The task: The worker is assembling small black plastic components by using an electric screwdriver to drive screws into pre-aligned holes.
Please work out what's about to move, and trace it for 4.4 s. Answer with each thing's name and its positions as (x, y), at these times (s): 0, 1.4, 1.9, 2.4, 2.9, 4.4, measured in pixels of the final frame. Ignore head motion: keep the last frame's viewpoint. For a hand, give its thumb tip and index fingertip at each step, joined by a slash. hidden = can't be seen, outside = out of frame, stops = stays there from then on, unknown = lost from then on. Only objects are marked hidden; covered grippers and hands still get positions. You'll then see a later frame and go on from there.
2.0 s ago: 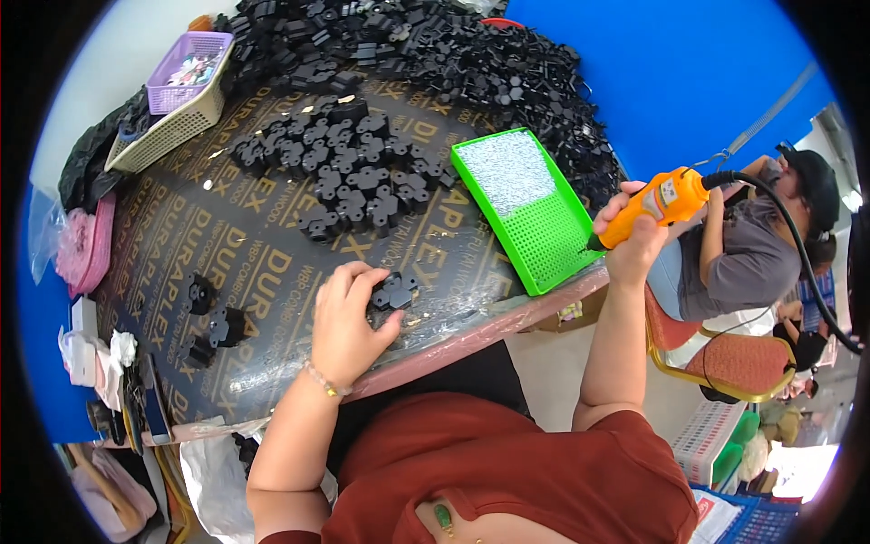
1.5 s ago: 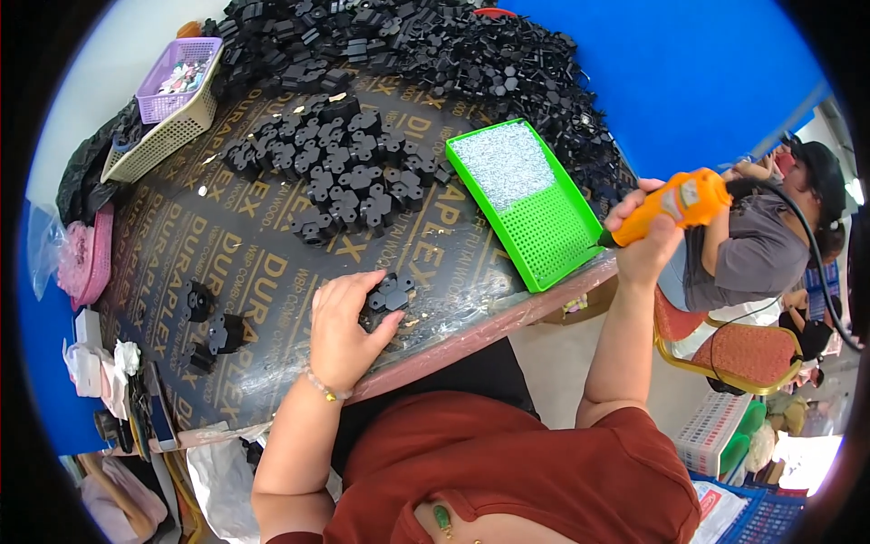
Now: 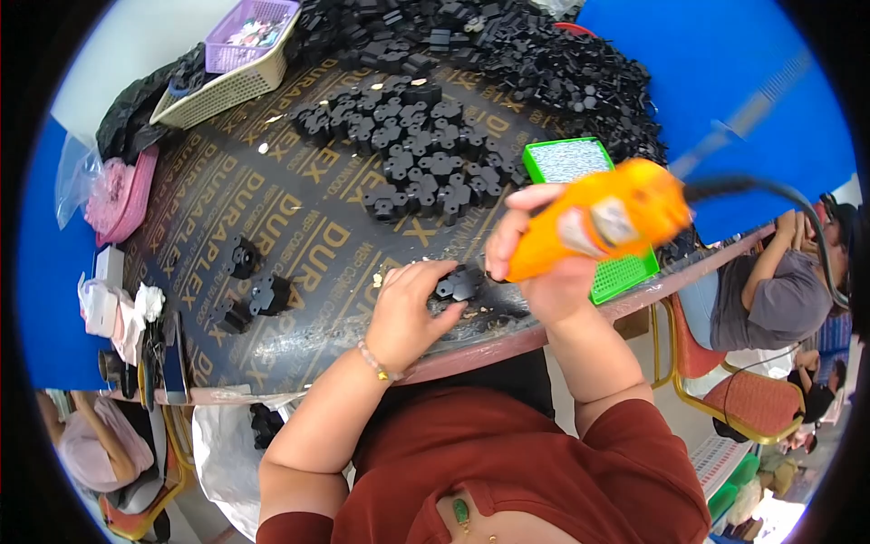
orange electric screwdriver: (598, 220) (594, 260) (559, 250) (606, 270) (595, 267) (498, 224)
black plastic component: (455, 286) (443, 294) (440, 294) (443, 287) (443, 288) (445, 304)
left hand: (458, 306)/(452, 266) (455, 310)/(451, 269) (457, 303)/(451, 264) (450, 293)/(446, 284) (447, 295)/(438, 290) (466, 309)/(447, 287)
right hand: (601, 267)/(519, 197) (596, 332)/(475, 240) (556, 305)/(460, 234) (651, 356)/(536, 240) (634, 344)/(514, 239) (457, 293)/(424, 234)

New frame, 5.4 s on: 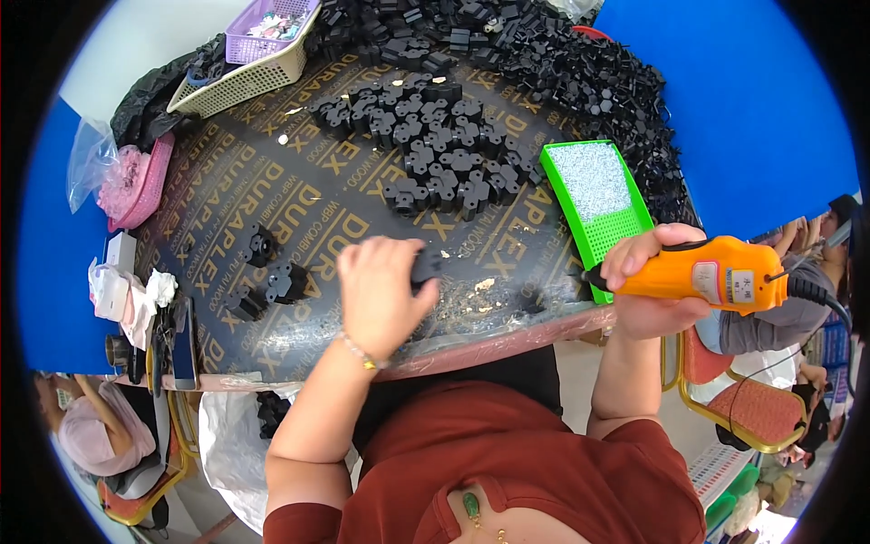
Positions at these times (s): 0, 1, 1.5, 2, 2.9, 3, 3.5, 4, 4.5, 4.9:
orange electric screwdriver: (693, 275) (701, 259) (667, 257) (602, 222) (700, 185) (678, 182) (685, 186) (611, 219) (518, 212) (560, 218)
black plastic component: (424, 267) (311, 263) stops
black plastic component: (406, 196) (471, 280) (471, 282) (470, 282) (460, 289) (453, 290) (452, 291) (446, 303) (458, 304) (474, 295)
left hand: (426, 282)/(414, 246) (466, 299)/(465, 259) (473, 301)/(468, 259) (476, 303)/(471, 261) (460, 307)/(466, 264) (456, 309)/(461, 262) (459, 309)/(463, 264) (478, 316)/(471, 280) stops
right hand: (716, 324)/(665, 225) (702, 287)/(664, 228) (691, 298)/(592, 213) (590, 267)/(519, 211) (694, 202)/(651, 166) (670, 202)/(635, 169) (679, 212)/(631, 167) (610, 283)/(504, 204) (480, 277)/(446, 240) (542, 246)/(465, 219)

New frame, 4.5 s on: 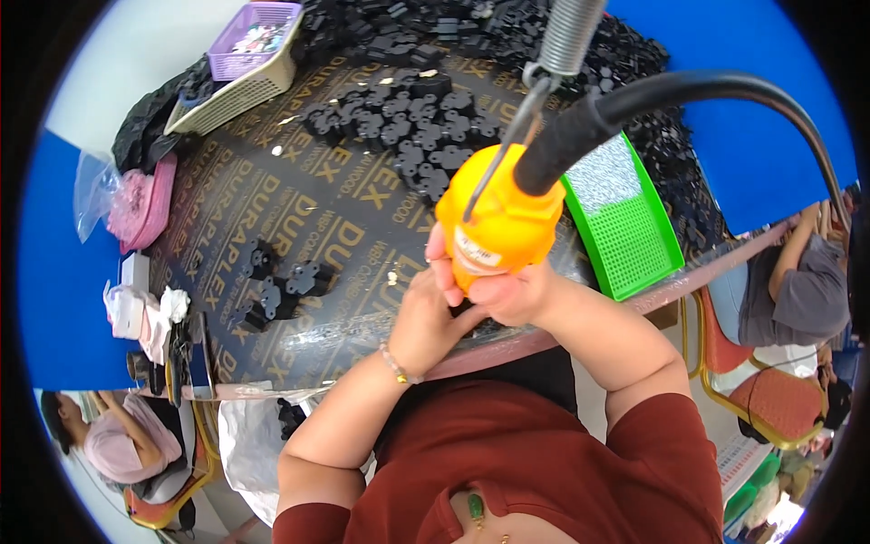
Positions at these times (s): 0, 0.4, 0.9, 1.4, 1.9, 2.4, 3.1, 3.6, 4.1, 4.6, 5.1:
orange electric screwdriver: (498, 218) (544, 221) (711, 190) (662, 172) (683, 184) (645, 215) (611, 206) (664, 168) (723, 214) (607, 209) (523, 205)
black plastic component: (459, 307) (473, 299) (334, 270) stops
black plastic component: (430, 184) (430, 184) (449, 232) (468, 283) (497, 281) (504, 280) (507, 286) (492, 270) (493, 271) (488, 284) (480, 293)
left hand: (486, 311)/(476, 279) (483, 315)/(474, 284) (402, 215)/(427, 172) (455, 304)/(460, 260) (496, 304)/(490, 260) (508, 305)/(500, 261) (510, 307)/(502, 265) (489, 290)/(482, 249) (493, 292)/(485, 247) (503, 297)/(489, 261) (499, 296)/(490, 263)
right hand: (455, 294)/(425, 252) (514, 262)/(443, 230) (722, 222)/(667, 158) (665, 196)/(622, 158) (679, 208)/(639, 162) (657, 268)/(567, 194) (592, 253)/(543, 206) (661, 195)/(619, 155) (731, 240)/(657, 173) (607, 270)/(507, 198) (492, 269)/(462, 218)

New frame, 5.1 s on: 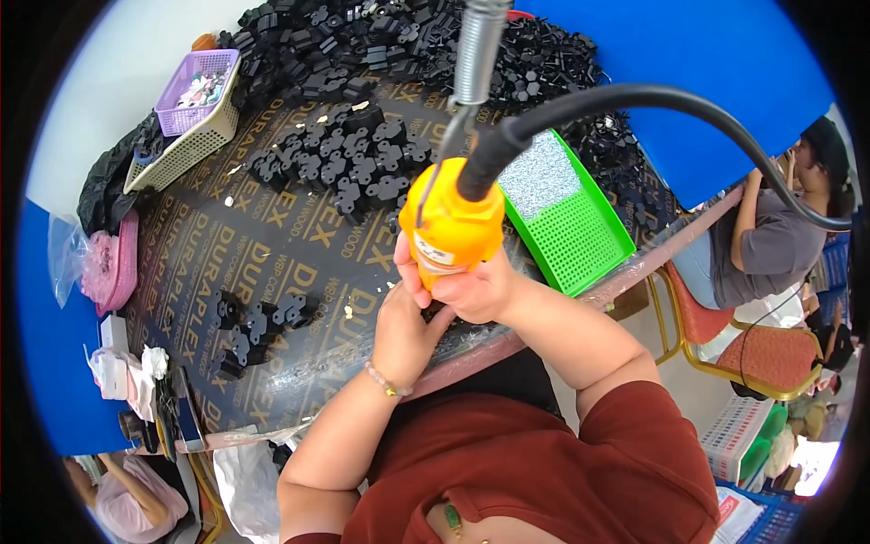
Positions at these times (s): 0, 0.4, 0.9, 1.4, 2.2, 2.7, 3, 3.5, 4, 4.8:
orange electric screwdriver: (450, 224) (447, 217) (583, 241) (583, 241) (524, 148) (404, 195) (439, 204) (439, 200) (421, 201) (398, 207)
black plastic component: (434, 311) (436, 306) (334, 307) stops
left hand: (454, 311)/(439, 282) (449, 312)/(430, 288) (509, 370)/(445, 235) (532, 310)/(537, 264) (526, 229)/(504, 190) (429, 257)/(407, 231) (445, 269)/(423, 235) (443, 269)/(422, 236) (436, 266)/(413, 236) (432, 271)/(413, 233)
right hand: (424, 291)/(394, 247) (431, 275)/(393, 233) (525, 156)/(523, 140) (577, 206)/(545, 191) (607, 267)/(584, 267) (542, 175)/(507, 164) (583, 252)/(554, 240) (564, 195)/(540, 189) (608, 277)/(571, 259) (600, 232)/(564, 213)

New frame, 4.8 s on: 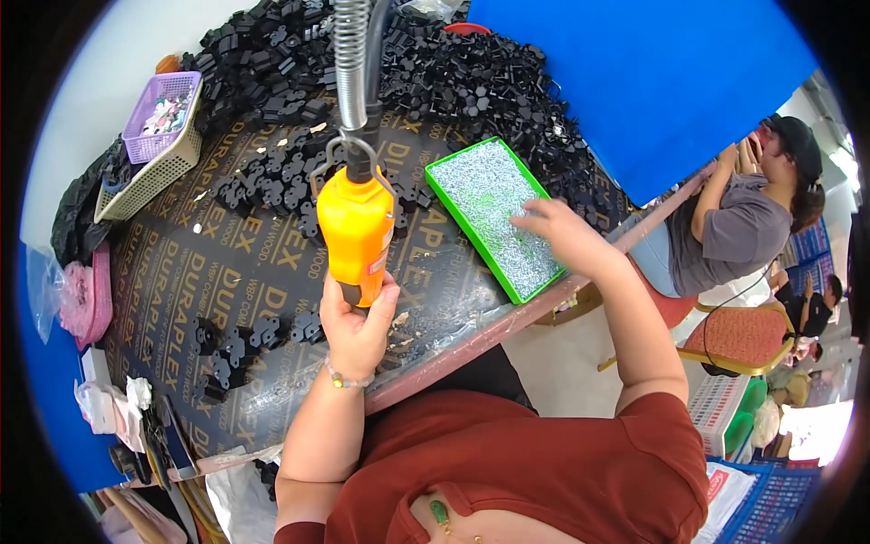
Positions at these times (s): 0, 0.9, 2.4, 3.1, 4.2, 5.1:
green perforated screw tray: (498, 218) (498, 218) (509, 209) (507, 199) (493, 222) (494, 223)
left hand: (391, 289)/(372, 254) (388, 291)/(367, 260) (388, 284)/(368, 262) (391, 285)/(370, 264) (401, 297)/(382, 272) (401, 295)/(382, 273)
right hand: (551, 236)/(515, 222) (537, 251)/(532, 244) (571, 254)/(577, 237) (572, 227)/(577, 212) (547, 274)/(545, 270) (537, 238)/(538, 244)

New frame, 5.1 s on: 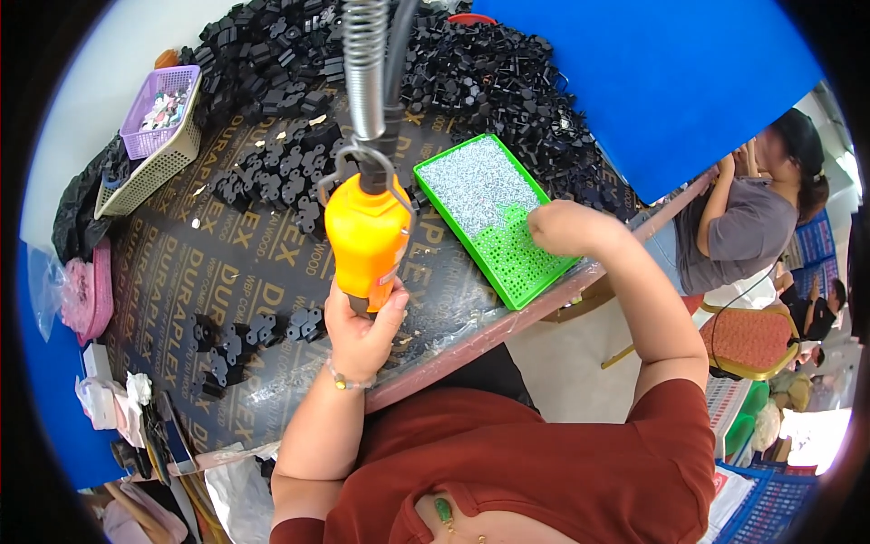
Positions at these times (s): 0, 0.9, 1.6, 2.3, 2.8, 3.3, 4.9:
orange electric screwdriver: (367, 242) (373, 234) (364, 234) (415, 230) (564, 228) (607, 199) (495, 153)
black plastic component: (304, 325) (304, 325) (304, 325) (304, 325) (316, 323) (375, 331) (245, 364)
black plastic component: (204, 333) (204, 333) (204, 333) (204, 333) (204, 333) (204, 333) (204, 362)
left hand: (401, 294)/(381, 270) (400, 294)/(378, 265) (392, 293)/(377, 256) (419, 299)/(401, 264) (325, 341)/(307, 296) (378, 346)/(367, 308) (231, 386)/(206, 356)
right hand: (543, 235)/(545, 241) (483, 222)/(482, 235) (495, 180)/(495, 194) (483, 238)/(466, 201) (531, 276)/(529, 189) (558, 194)/(575, 175) (276, 380)/(232, 357)

